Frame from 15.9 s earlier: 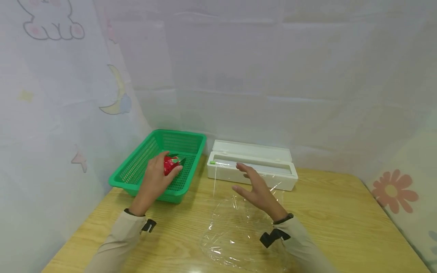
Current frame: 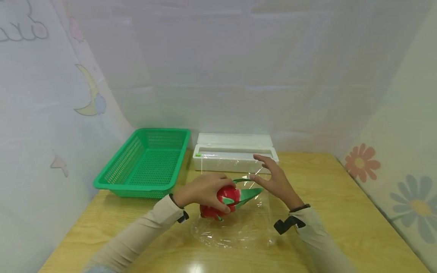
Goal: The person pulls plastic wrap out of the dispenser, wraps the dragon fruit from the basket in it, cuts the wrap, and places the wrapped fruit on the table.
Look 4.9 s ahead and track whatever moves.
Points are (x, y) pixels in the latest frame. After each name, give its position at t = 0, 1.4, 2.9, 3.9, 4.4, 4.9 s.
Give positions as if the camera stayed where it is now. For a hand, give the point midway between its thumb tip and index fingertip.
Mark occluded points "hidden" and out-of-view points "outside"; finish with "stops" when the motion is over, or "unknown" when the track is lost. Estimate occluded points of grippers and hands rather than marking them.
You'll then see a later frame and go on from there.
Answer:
red dragon fruit with green leaves: (224, 200) (227, 211) (229, 206) stops
left hand: (237, 200) (240, 215) (242, 207) (239, 201) (213, 240) (211, 243)
right hand: (257, 167) (252, 194) (246, 204) (255, 208) (266, 252) (269, 247)

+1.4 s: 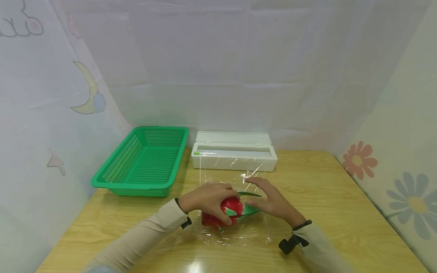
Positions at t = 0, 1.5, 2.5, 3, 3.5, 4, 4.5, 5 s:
clear plastic wrap sheet: (234, 205) (234, 205) (234, 205) (234, 205) (233, 201) (233, 198) (233, 195) (234, 194)
left hand: (239, 213) (241, 206) (238, 199) (212, 238) (210, 241) (204, 236) (201, 221) (206, 204)
right hand: (251, 193) (245, 202) (254, 206) (265, 249) (268, 244) (270, 236) (272, 224) (267, 203)

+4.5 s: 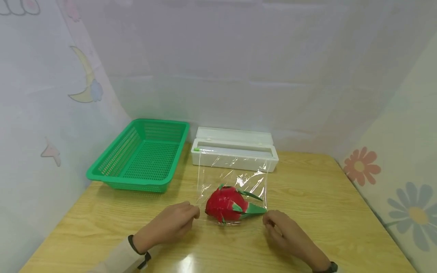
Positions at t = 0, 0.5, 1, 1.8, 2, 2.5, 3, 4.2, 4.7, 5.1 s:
red dragon fruit with green leaves: (229, 205) (229, 205) (229, 205) (230, 204) (228, 202) (229, 201) (229, 199) (233, 186) (234, 183) (235, 178)
clear plastic wrap sheet: (232, 196) (233, 194) (232, 192) (233, 193) (232, 192) (233, 191) (233, 190) (236, 185) (236, 182) (238, 178)
left hand: (198, 221) (204, 204) (213, 198) (214, 203) (220, 203) (223, 203) (224, 200) (224, 190) (222, 185) (224, 182)
right hand: (271, 227) (267, 205) (253, 196) (253, 210) (251, 210) (252, 209) (253, 204) (260, 187) (259, 181) (259, 178)

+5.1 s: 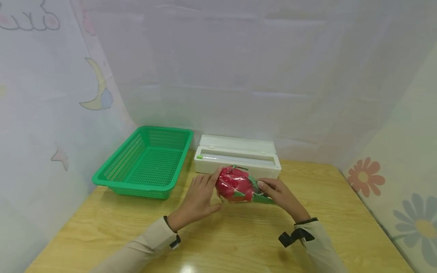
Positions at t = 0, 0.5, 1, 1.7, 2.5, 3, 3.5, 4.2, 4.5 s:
red dragon fruit with green leaves: (237, 185) (238, 181) (238, 180) (238, 179) (237, 173) (236, 173) (234, 167) (234, 161) (235, 154)
clear plastic wrap sheet: (240, 185) (241, 181) (241, 180) (241, 179) (240, 174) (239, 174) (238, 168) (237, 162) (239, 155)
left hand: (226, 189) (227, 184) (229, 181) (230, 178) (232, 175) (232, 174) (231, 167) (230, 158) (231, 151)
right hand: (261, 185) (262, 183) (266, 183) (265, 181) (263, 168) (260, 176) (254, 177) (257, 170) (259, 162)

